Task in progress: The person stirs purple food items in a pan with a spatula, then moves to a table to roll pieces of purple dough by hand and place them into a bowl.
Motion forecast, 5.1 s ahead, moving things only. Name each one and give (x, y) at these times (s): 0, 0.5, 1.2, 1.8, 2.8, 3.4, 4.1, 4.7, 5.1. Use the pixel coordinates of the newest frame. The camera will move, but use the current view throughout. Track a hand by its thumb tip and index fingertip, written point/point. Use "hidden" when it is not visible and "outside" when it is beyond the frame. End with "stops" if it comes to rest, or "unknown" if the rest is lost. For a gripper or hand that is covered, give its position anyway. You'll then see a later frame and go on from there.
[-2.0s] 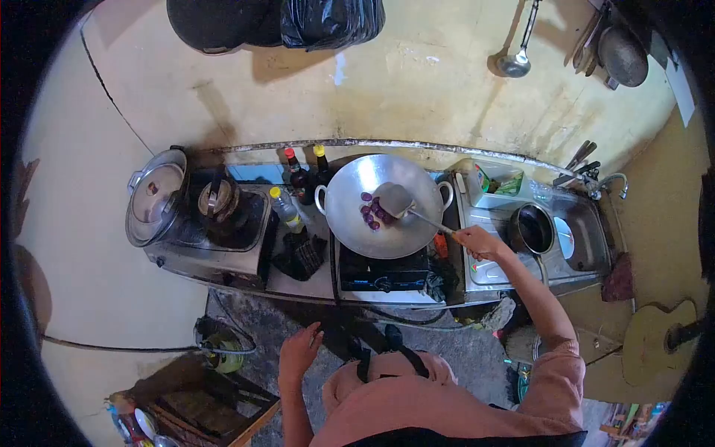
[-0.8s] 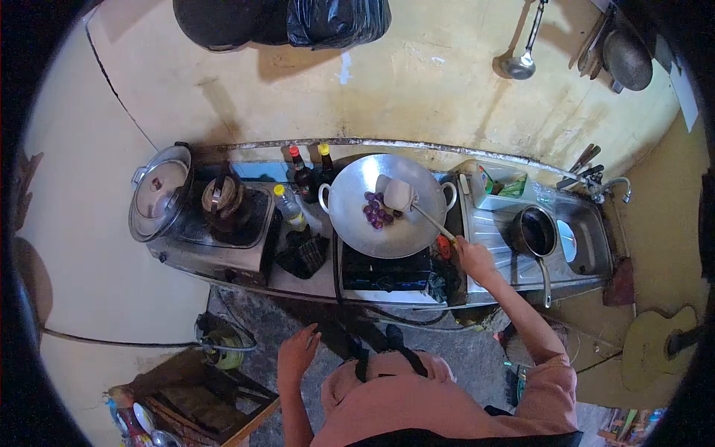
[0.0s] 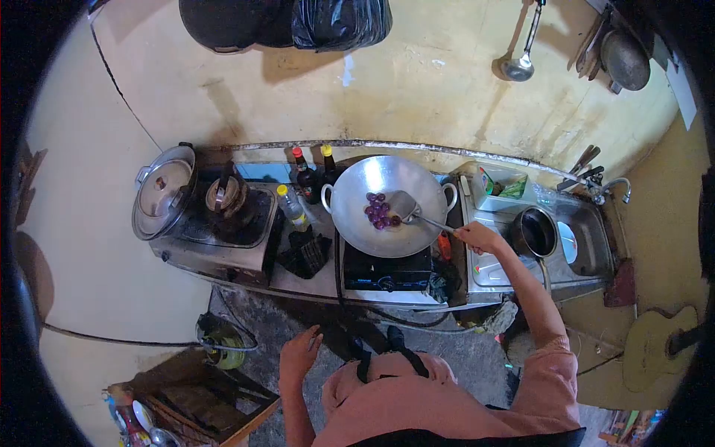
metal spatula with wooden handle: (423, 218) (425, 216) (423, 214) (424, 216) (424, 214) (427, 218) (425, 220) (429, 216) (409, 223)
right hand: (455, 232)/(460, 244) (466, 237)/(466, 246) (459, 238)/(460, 240) (462, 236)/(462, 244) (464, 235)/(467, 246) (460, 235)/(465, 240) (463, 242)/(465, 245) (467, 231)/(467, 241) (447, 237)/(444, 248)

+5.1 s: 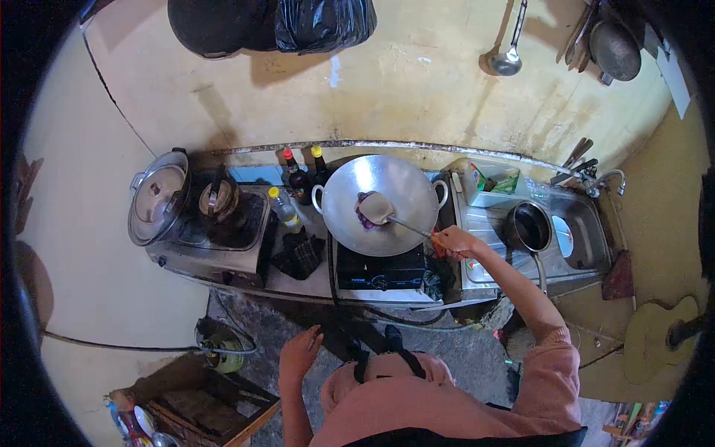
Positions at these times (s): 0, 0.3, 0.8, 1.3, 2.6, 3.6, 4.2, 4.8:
metal spatula with wooden handle: (399, 221) (416, 197) (395, 214) (407, 198) (394, 223) (416, 204) (432, 199) (429, 194)
left hand: (321, 337)/(316, 327) (319, 338)/(314, 329) (318, 338)/(313, 327) (322, 337)/(317, 328) (323, 335)/(318, 326) (381, 290)/(378, 299) (383, 284)/(389, 295) (383, 284)/(392, 293)
right hand: (438, 234)/(435, 245) (446, 218)/(450, 225) (429, 227)/(432, 236) (445, 224)/(449, 223) (428, 246)/(431, 245) (455, 239)/(457, 235) (470, 238)/(471, 235) (458, 230)/(463, 227)

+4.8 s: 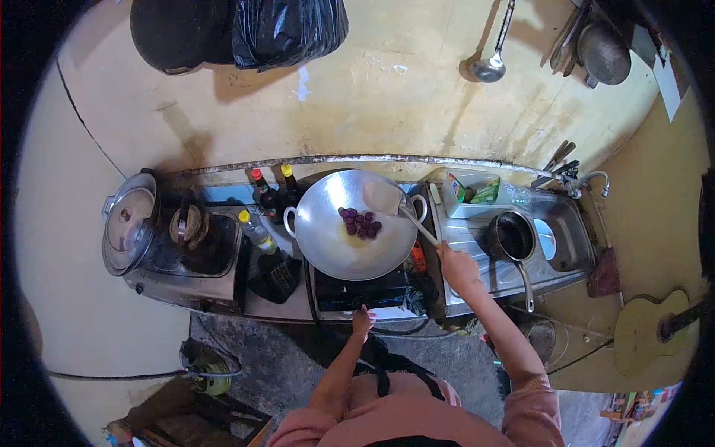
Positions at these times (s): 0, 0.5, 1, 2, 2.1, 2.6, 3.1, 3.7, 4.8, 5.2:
metal spatula with wooden handle: (408, 215) (385, 222) (385, 226) (363, 231) (366, 230) (401, 217) (375, 238) (369, 229) (394, 219) (390, 220)
left hand: (364, 303)/(374, 311) (342, 357)/(337, 352) (304, 402)/(308, 406) (311, 403)/(309, 402) (308, 399)/(308, 398) (311, 402)/(311, 401) (310, 405)/(310, 405) (308, 398)/(308, 398) stops
right hand: (440, 252)/(445, 247) (416, 242)/(422, 249) (430, 253)/(433, 250) (405, 254)/(408, 249) (414, 256)/(417, 249) (431, 235)/(437, 235) (413, 246)/(415, 257) (402, 239)/(410, 248) (430, 234)/(435, 239) (418, 237)/(426, 240)

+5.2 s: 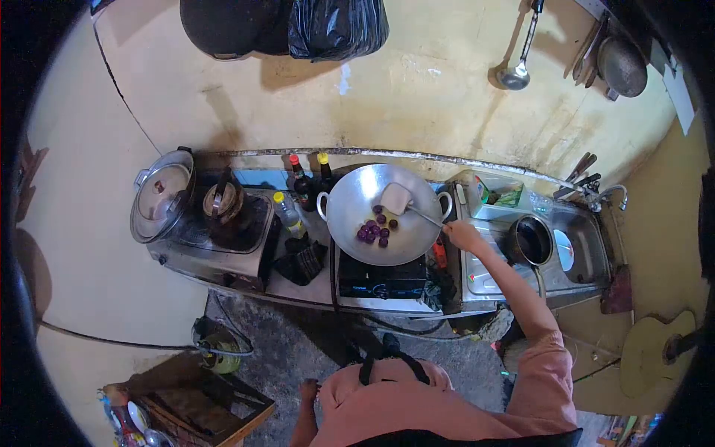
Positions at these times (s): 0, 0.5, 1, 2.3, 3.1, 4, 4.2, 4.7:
metal spatula with wooden handle: (417, 211) (399, 219) (406, 224) (400, 227) (418, 209) (399, 229) stops
right hand: (442, 228)/(448, 233) (435, 233)/(439, 238) (444, 229)/(445, 241) (437, 246)/(440, 250) (448, 227)/(452, 231) (437, 246)/(439, 251) (445, 247)/(446, 253) (435, 246)/(441, 253)

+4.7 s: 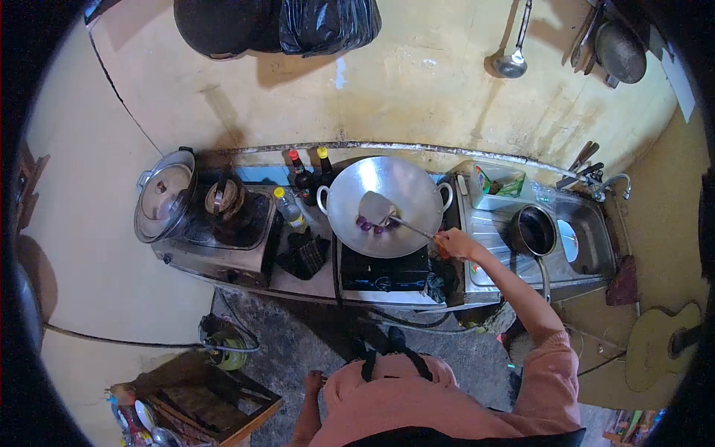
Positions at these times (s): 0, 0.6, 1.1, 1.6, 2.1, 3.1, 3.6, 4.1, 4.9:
metal spatula with wooden handle: (400, 221) (428, 204) (392, 219) (395, 220) (427, 202) (415, 205) (395, 221) (387, 227) (420, 210)
right hand: (435, 237)/(442, 244) (456, 222)/(463, 227) (428, 233)/(433, 246) (433, 237)/(438, 248) (452, 222)/(459, 228) (449, 225)/(452, 230) (433, 236)/(436, 249) (427, 244)/(431, 247) (446, 230)/(452, 235)

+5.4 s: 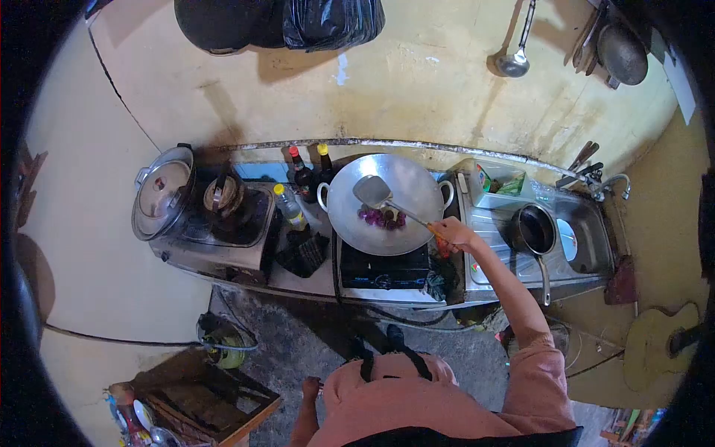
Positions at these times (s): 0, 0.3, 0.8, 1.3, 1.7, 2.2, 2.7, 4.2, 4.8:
metal spatula with wooden handle: (399, 207) (402, 213) (431, 201) (405, 214) (397, 209) (435, 199) (404, 212) (398, 216) (397, 222)
right hand: (432, 225)/(433, 237) (436, 229)/(439, 234) (460, 219)/(467, 219) (438, 217)/(442, 228) (436, 223)/(442, 225) (461, 204)/(472, 207) (437, 217)/(444, 227) (433, 224)/(438, 241) (439, 240)/(442, 242)

